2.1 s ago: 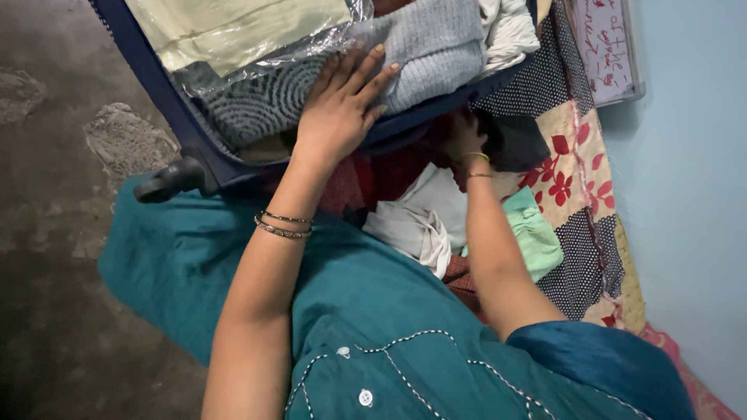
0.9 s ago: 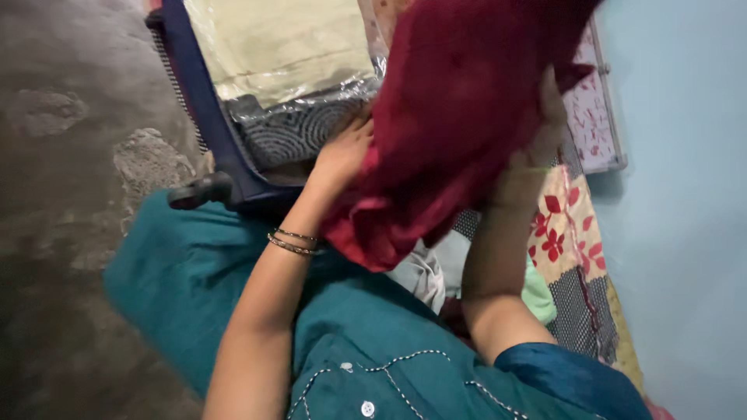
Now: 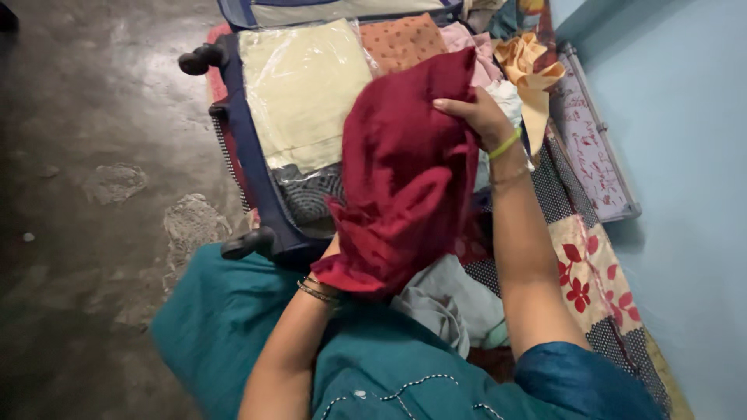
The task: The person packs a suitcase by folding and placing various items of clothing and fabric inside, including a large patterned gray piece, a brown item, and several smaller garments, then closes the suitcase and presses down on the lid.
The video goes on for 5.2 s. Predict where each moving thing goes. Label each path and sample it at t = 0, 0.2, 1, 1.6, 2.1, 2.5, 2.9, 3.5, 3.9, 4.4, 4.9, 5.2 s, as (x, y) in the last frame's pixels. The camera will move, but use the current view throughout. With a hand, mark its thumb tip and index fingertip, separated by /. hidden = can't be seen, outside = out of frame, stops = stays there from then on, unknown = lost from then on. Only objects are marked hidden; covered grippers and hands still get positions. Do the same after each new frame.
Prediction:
maroon embroidered garment: (409, 173) (426, 165) (352, 25) (335, 230) (331, 243) (300, 248) (339, 191) (349, 142) (403, 135) (469, 96) (441, 86) (448, 92)
left hand: (390, 224)/(403, 206) (412, 199)/(422, 179) (403, 202)/(405, 182) (328, 217)/(353, 211) (245, 195)/(225, 182) (250, 170)/(233, 155) (338, 162)/(378, 174) (346, 188)/(285, 152) (393, 207)/(383, 179) (432, 120)/(404, 88) (410, 123)/(397, 87) (414, 123)/(390, 87)
right hand: (435, 103)/(430, 89) (470, 106)/(474, 71) (516, 24)/outside (513, 237)/(458, 253) (507, 248)/(458, 273) (503, 255)/(463, 270) (436, 194)/(417, 164) (412, 163)/(412, 156) (431, 185)/(432, 161) (500, 83)/(525, 58) (479, 88)/(494, 61) (411, 71)/(426, 29)

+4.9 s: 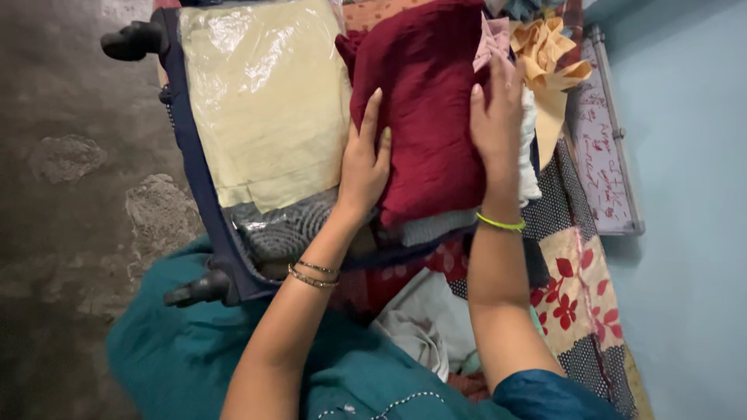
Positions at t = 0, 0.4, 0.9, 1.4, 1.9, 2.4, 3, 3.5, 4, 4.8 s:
maroon embroidered garment: (423, 114) (426, 132) (420, 132) (428, 185) (455, 169) stops
white folded cloth: (426, 321) (426, 321) (426, 321) (426, 321) (423, 323) (424, 325) (327, 161) (270, 138) (280, 134) (282, 101)
left hand: (390, 130)/(375, 88) (394, 131)/(366, 86) (411, 175)/(394, 130) (370, 216)/(404, 179) (370, 226)/(386, 189) (354, 247)/(353, 206) (347, 256)/(343, 220) (236, 246)/(245, 233) (301, 155)/(240, 92) (300, 137)/(240, 78)
right hand: (477, 85)/(499, 52) (396, 61)/(419, 7) (401, 64)/(419, 48) unknown

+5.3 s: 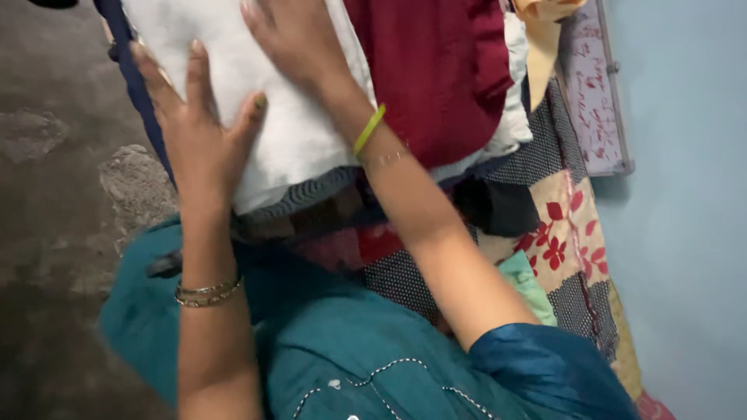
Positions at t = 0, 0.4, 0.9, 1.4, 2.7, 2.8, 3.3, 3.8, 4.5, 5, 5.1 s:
white folded cloth: (263, 99) (266, 131) stops
black garment: (498, 205) (498, 205) (492, 183) (451, 234) (309, 179) (308, 183) (304, 193) (312, 194) (257, 212) (258, 200) (258, 200)
left hand: (265, 102)/(200, 44) (340, 164)/(329, 122) (336, 231)/(316, 222) (311, 240)/(288, 240) (304, 252)/(289, 250) (305, 257)/(289, 253) (281, 209)/(277, 182) (270, 198)/(269, 186) (347, 210)/(351, 186) (368, 190)/(358, 161) (369, 189)/(359, 160)

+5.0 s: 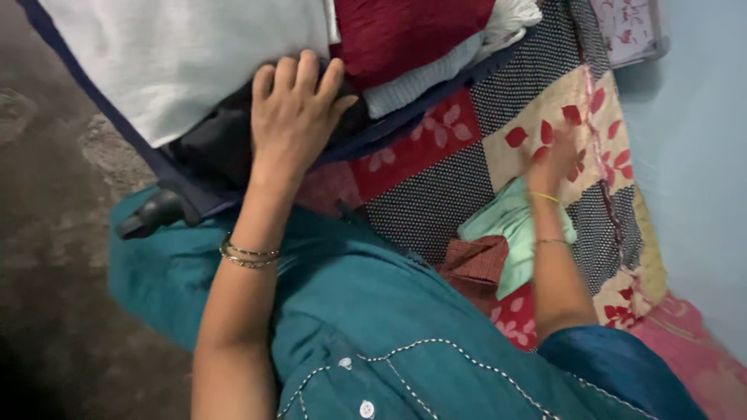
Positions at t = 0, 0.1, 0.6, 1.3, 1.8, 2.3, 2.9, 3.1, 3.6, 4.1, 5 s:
mint green garment: (514, 231) (514, 231) (496, 224) (495, 89) outside outside outside outside outside stops
brown checked cloth: (475, 268) (475, 268) (475, 268) (475, 268) (475, 268) (475, 268) (475, 268) (475, 268) (475, 268) (419, 242) outside
left hand: (349, 100)/(332, 63) (349, 98)/(332, 61) (340, 95)/(328, 57) (332, 100)/(322, 64) (332, 99)/(319, 62) (335, 95)/(323, 58) (334, 98)/(323, 58) (333, 98)/(324, 60) (338, 102)/(332, 66) (329, 103)/(319, 68) (336, 106)/(328, 71)
right hand: (518, 146)/(563, 129) (553, 184)/(606, 184) (505, 208)/(501, 202) (524, 128)/(544, 10) outside outside outside outside (390, 163)/(387, 131) (417, 253)/(417, 229) outside

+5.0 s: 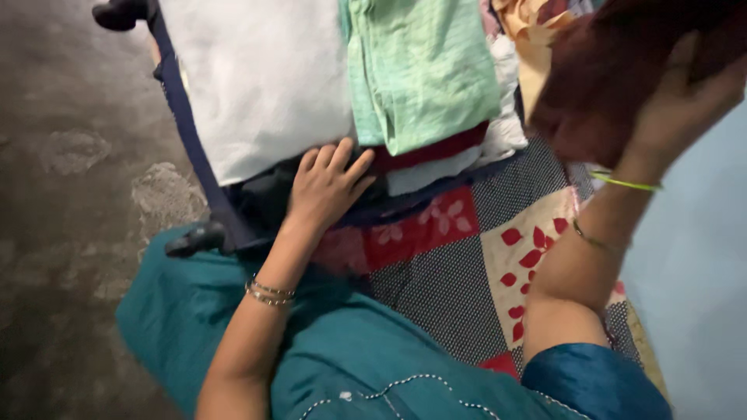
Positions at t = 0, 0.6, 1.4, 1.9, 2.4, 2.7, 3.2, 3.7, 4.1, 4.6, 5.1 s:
brown checked cloth: (619, 82) outside outside outside outside (495, 31) stops
peach cloth: (528, 35) (528, 35) (528, 35) (528, 35) (528, 35) (528, 35) (522, 25) (689, 95) (637, 53) (366, 49) (378, 49)
left hand: (369, 178)/(366, 152) (364, 177)/(360, 152) (395, 150)/(385, 131) (471, 8)/outside (460, 15)/outside (456, 13)/outside (454, 12)/outside (445, 26)/(430, 2) (428, 46)/(427, 11) (298, 45)/(296, 34) (383, 174)/(345, 97)
right hand: (673, 46)/(715, 24) (484, 10)/outside outside (444, 7)/outside (458, 2)/outside (532, 7)/outside (537, 54)/(543, 43) (670, 142)/(670, 139) (658, 114)/(699, 98) (448, 84)/(476, 57) (403, 114)/(466, 67)

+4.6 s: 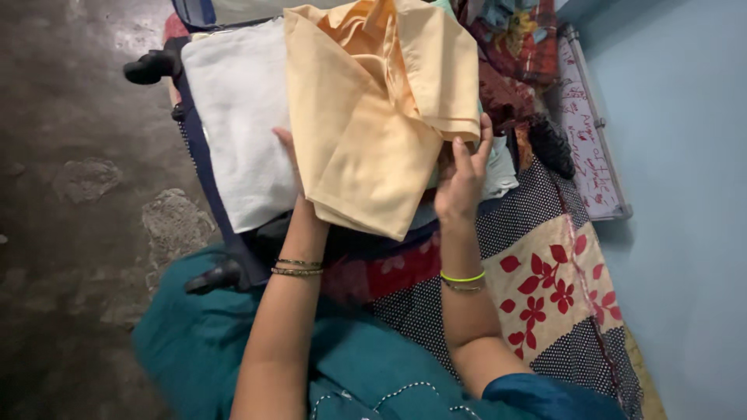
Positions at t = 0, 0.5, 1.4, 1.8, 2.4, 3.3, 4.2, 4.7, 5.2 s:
peach cloth: (379, 111) (390, 120) (222, 204) (330, 147) (340, 134) (418, 125) (430, 115) stops
black and gray patterned cloth: (551, 146) (551, 146) (551, 146) (551, 146) (551, 146) (551, 146) (551, 146) (560, 136) (646, 135)
left hand: (317, 109)/(314, 93) (395, 225)/(361, 160) (87, 289)/(87, 259) (301, 168)/(274, 136) (295, 166)/(264, 128) (413, 137)/(389, 95) (460, 103)/(442, 68) (457, 88)/(437, 65) (456, 87)/(438, 58)
right hand: (456, 140)/(483, 113) (415, 170)/(473, 127) (394, 148)/(405, 120) (449, 116)/(465, 95) (423, 108)/(440, 98) (494, 85)/(532, 38) (461, 68)/(451, 57) (560, 147)/(557, 150) (626, 148)/(677, 150)

